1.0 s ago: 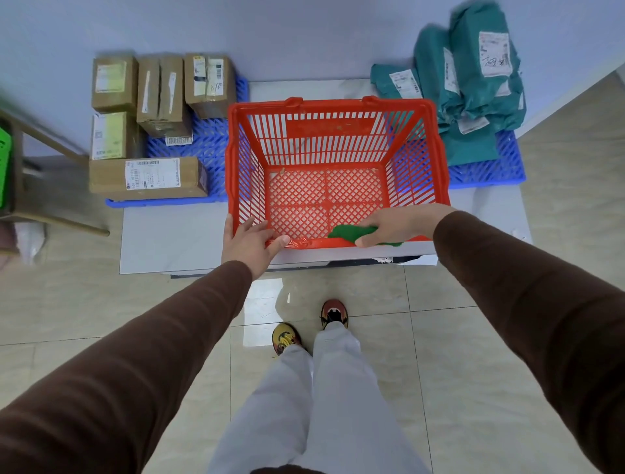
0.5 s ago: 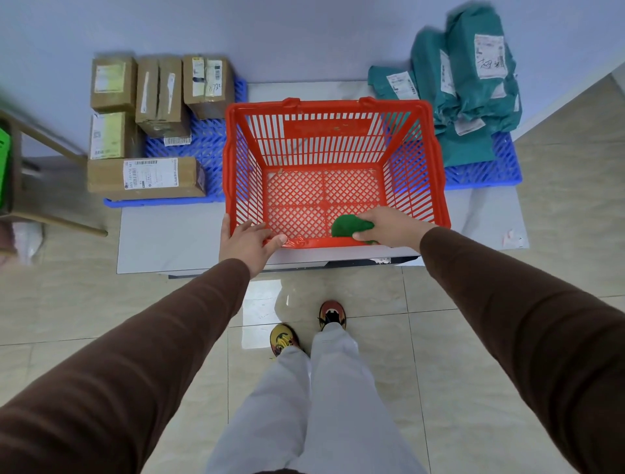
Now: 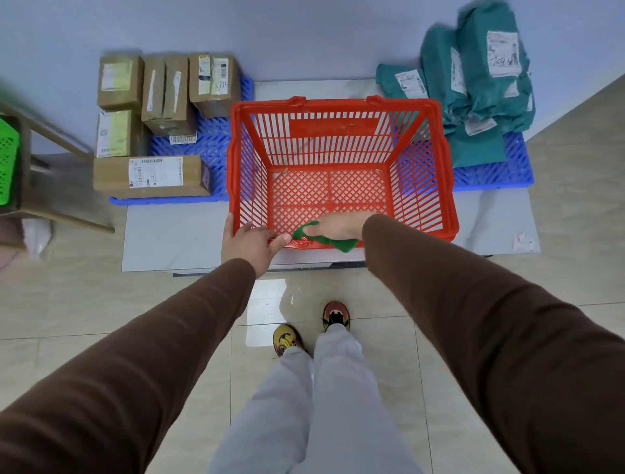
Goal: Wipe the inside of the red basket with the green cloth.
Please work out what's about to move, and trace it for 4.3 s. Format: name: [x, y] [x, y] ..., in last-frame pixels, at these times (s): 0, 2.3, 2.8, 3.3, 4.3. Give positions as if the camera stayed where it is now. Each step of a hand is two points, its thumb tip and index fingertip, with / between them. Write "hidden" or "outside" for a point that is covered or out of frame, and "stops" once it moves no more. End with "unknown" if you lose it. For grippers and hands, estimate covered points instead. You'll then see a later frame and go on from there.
green cloth: [325, 237] hidden hidden [275, 147] [378, 167]
left hand: [288, 232]/[277, 239] [252, 168]/[232, 144] [256, 168]/[235, 146] [254, 167]/[236, 148] [249, 173]/[229, 145]

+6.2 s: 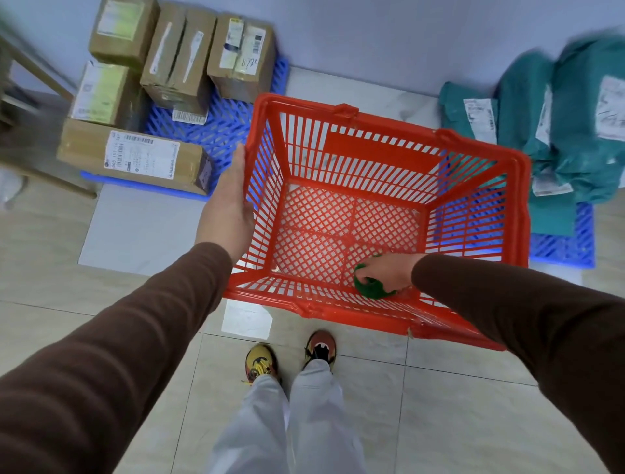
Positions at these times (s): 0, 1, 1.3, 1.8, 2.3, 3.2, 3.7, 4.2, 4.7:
green cloth: [369, 281] [325, 226] [377, 282] [375, 216] [394, 266] [386, 291] [278, 261] [387, 221] [312, 259]
right hand: [385, 280]/[369, 283] [344, 238]/[319, 221] [388, 280]/[368, 266] [394, 232]/[370, 206] [400, 260]/[381, 248] [395, 285]/[379, 280] [284, 257]/[270, 249] [390, 230]/[385, 213] [326, 261]/[303, 251]

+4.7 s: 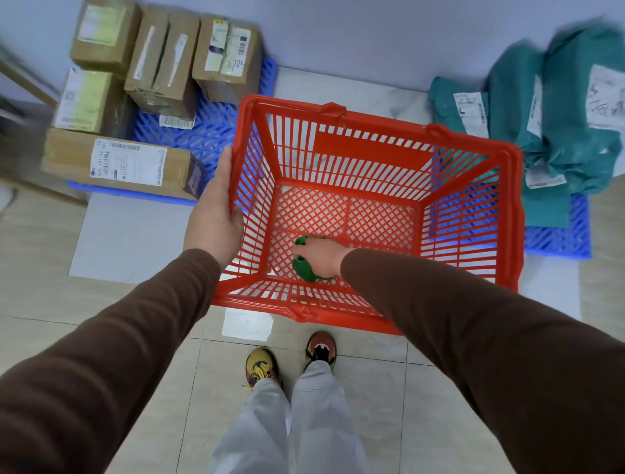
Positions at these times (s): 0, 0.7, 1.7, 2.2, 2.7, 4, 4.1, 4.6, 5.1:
red plastic shopping basket: [368, 218] [363, 226] [371, 229] [310, 196] hidden outside outside outside outside
green cloth: [307, 261] [399, 247] [536, 251] outside hidden outside outside outside outside
left hand: [249, 197]/[225, 146] [258, 199]/[227, 144] [221, 223]/[219, 222] outside unknown
right hand: [322, 263]/[298, 253] [399, 241]/[402, 248] [524, 242]/[524, 243] outside unknown

